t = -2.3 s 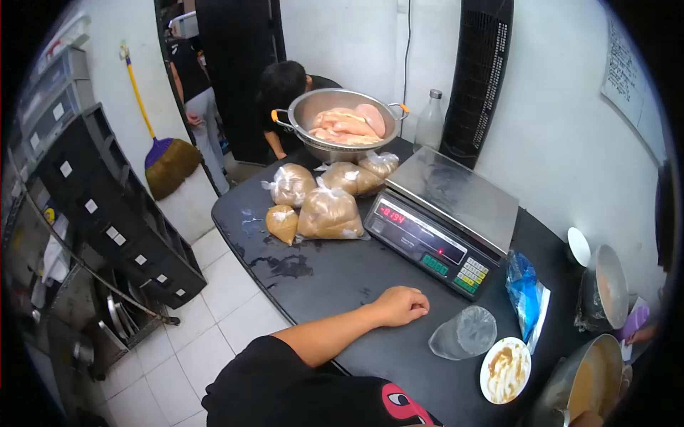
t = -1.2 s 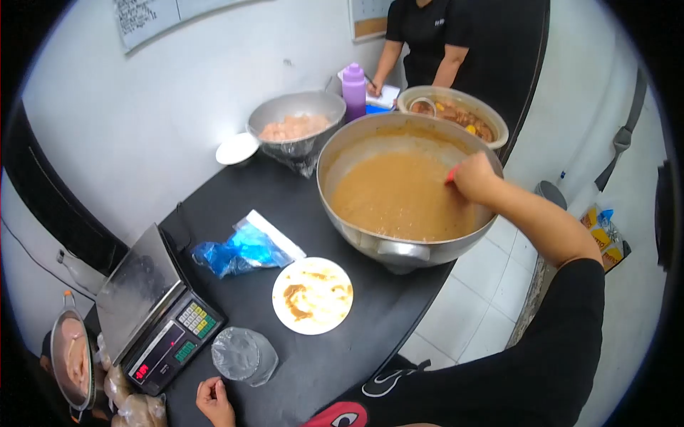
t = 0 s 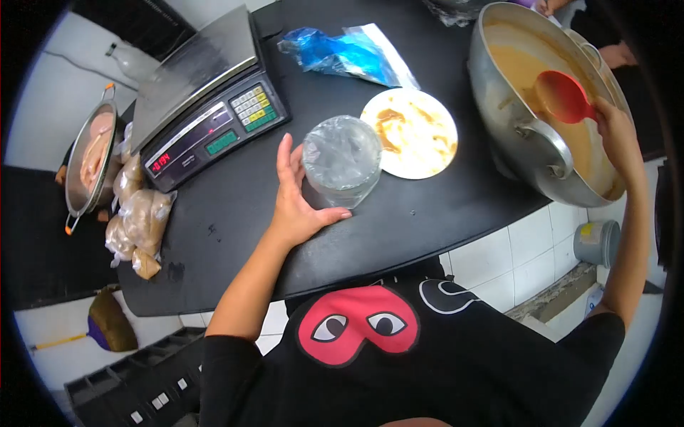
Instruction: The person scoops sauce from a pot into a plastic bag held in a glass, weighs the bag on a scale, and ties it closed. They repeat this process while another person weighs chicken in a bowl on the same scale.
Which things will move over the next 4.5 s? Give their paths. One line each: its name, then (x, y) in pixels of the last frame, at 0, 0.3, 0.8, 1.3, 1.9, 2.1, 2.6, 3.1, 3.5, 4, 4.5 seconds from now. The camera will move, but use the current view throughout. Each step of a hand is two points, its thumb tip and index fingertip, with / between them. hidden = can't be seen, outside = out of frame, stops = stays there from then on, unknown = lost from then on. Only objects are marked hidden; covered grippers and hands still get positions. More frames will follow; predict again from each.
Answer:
red measuring scoop: (562, 97) (583, 89) (549, 107) (543, 109) (554, 88) (547, 87) (533, 91) (548, 85) (545, 92) (527, 84) (554, 67)
clear drinking glass: (342, 163) (347, 158) (292, 169) (272, 182) (278, 188) (278, 189) (277, 190) (281, 191) (300, 176) (299, 184) (377, 125)
small clear plastic bag: (342, 157) (342, 155) (285, 165) (263, 178) (270, 183) (270, 183) (268, 184) (273, 186) (291, 172) (291, 179) (375, 116)
left hand: (351, 215)/(284, 137) (368, 196)/(300, 123) (320, 195)/(235, 139) (298, 207)/(214, 156) (302, 216)/(222, 162) (303, 215)/(224, 162) (299, 215)/(226, 166) (305, 219)/(227, 165) (327, 215)/(231, 139) (324, 220)/(236, 150) (387, 178)/(302, 67)
right hand: (600, 114)/(595, 110) (611, 113)/(605, 104) (568, 134)/(560, 125) (574, 142)/(568, 140) (582, 123)/(585, 124) (572, 121)/(574, 125) (562, 132)/(564, 138) (577, 122)/(581, 120) (577, 122)/(580, 120) (565, 109)/(563, 104) (591, 100)/(586, 94)

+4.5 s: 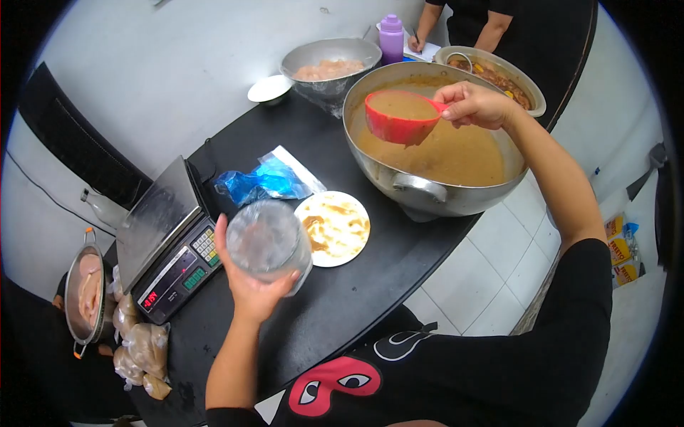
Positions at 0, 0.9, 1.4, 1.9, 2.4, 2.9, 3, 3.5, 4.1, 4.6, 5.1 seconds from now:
red measuring scoop: (402, 116) (402, 14) (384, 18) (355, 27) (306, 47) (184, 262) (188, 278) (204, 300) (212, 297) stops
clear drinking glass: (269, 246) (363, 105) (354, 117) (345, 129) (334, 142) (264, 271) (261, 285) (261, 302) stops
small clear plastic bag: (266, 240) (363, 93) (354, 105) (343, 117) (332, 131) (258, 267) (255, 280) (256, 300) stops
left hand: (298, 274)/(223, 219) (385, 126)/(314, 57) unknown
right hand: (443, 117)/(440, 114) (459, 3)/outside unknown

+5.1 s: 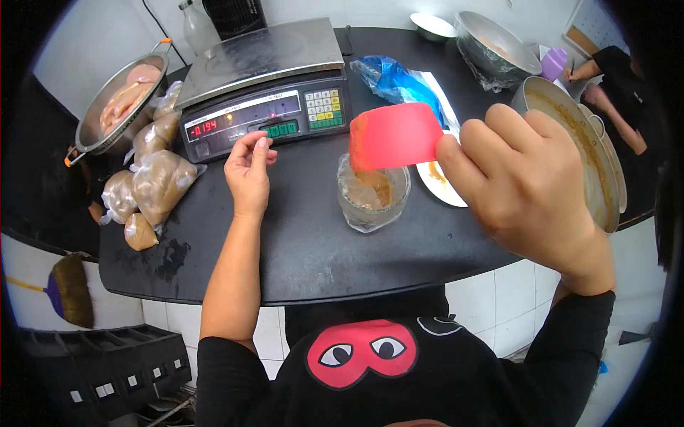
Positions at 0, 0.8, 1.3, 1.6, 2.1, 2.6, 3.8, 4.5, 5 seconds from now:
red measuring scoop: (395, 137) (392, 121) (397, 127) (392, 132) (414, 137) (422, 146) (444, 150) (459, 160) (459, 157)
left hand: (262, 140)/(266, 133) (268, 139)/(272, 134) (261, 136)/(264, 133) (261, 135)/(263, 134) (265, 138)/(268, 134) (266, 139)/(270, 137) (305, 175)/(310, 182) (321, 198)/(347, 213) (312, 198)/(329, 201)
right hand: (478, 168)/(465, 148) (430, 130)/(408, 121) (432, 114)/(397, 114) (419, 138)/(388, 132) (458, 142)/(439, 132) (479, 157)/(472, 140) (492, 183)/(497, 172) (495, 190)/(506, 170) (412, 205)/(405, 186)

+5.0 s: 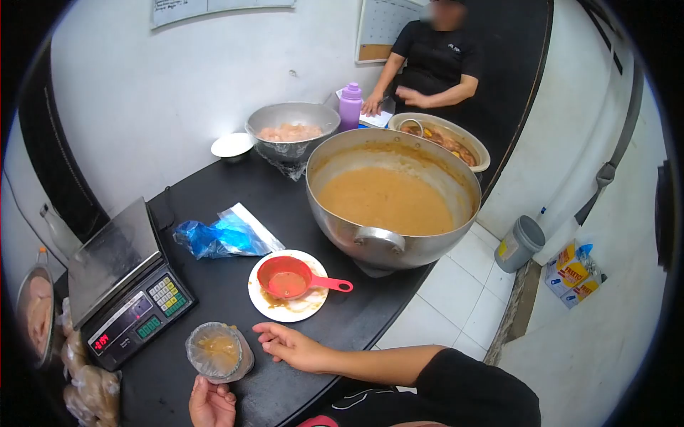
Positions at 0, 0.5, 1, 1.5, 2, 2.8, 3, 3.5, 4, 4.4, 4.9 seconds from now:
small clear plastic bag: (217, 350) (218, 350) (201, 353) (192, 352) (186, 356) (187, 350) stops
left hand: (194, 376)/(206, 372) (194, 369)/(200, 363) (170, 350)/(175, 352) (144, 347)/(146, 351) (139, 353)/(139, 355) (136, 340)/(137, 341) (135, 343)/(134, 341) (165, 411)/(146, 397) (135, 362)/(116, 345) (116, 353)/(98, 341) (121, 352)/(103, 340)
right hand: (262, 346)/(253, 331) (250, 344)/(245, 341) (227, 344)/(234, 349) (220, 326)/(222, 329) (228, 341)/(221, 322) (253, 333)/(240, 307) (256, 329)/(242, 305) (257, 320)/(247, 292) (296, 325)/(283, 302) (397, 347)/(389, 346) (371, 323)/(377, 305)

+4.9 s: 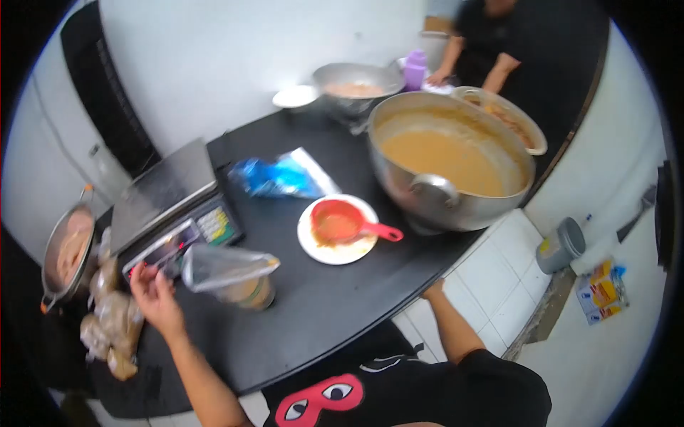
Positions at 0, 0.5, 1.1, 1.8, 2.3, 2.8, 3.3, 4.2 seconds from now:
small clear plastic bag: (231, 272) (231, 272) (229, 288) (212, 249) (207, 260) (201, 227) (266, 257) (238, 288)
left hand: (157, 275)/(140, 262) (239, 316)/(217, 284) (220, 316)/(224, 311) (179, 265)/(167, 266) (159, 218)/(154, 223) (230, 314)/(182, 236) (256, 318)/(227, 225) (256, 287)/(245, 275)
right hand: (409, 287)/(418, 270) (429, 287)/(424, 284) (231, 269)/(223, 253) (218, 199)/(223, 201) (179, 238)/(183, 226) (145, 120)/(153, 123) (229, 212)/(233, 212) (201, 260)/(205, 260)

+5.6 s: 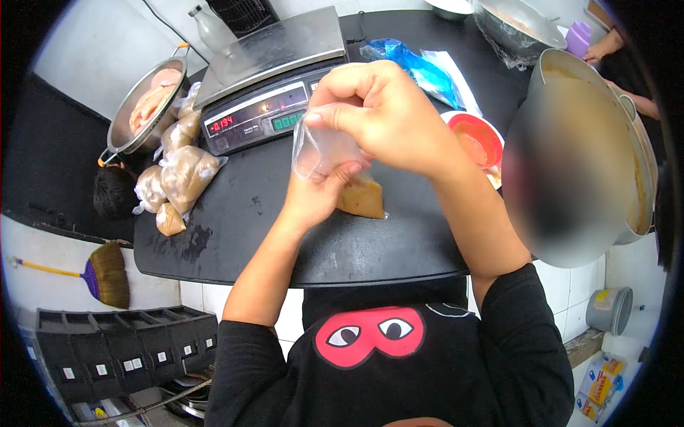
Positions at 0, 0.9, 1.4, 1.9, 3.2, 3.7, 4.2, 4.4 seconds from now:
small clear plastic bag: (347, 179) (353, 172) (339, 172) (327, 165) (305, 175) (286, 230) (290, 229) (291, 223)
left hand: (357, 164)/(356, 146) (361, 169)/(364, 171) (349, 172)/(348, 166) (326, 159)/(324, 151) (288, 156)/(290, 150) (277, 198)/(281, 184) (279, 193)/(290, 184) (279, 188)/(289, 170)
right hand: (312, 121)/(320, 121) (334, 85)/(342, 93) (343, 60)/(348, 71) (365, 41)/(366, 53) (300, 159)/(305, 156) (293, 175)/(285, 174) (289, 187)/(287, 182) (279, 187)/(271, 180)

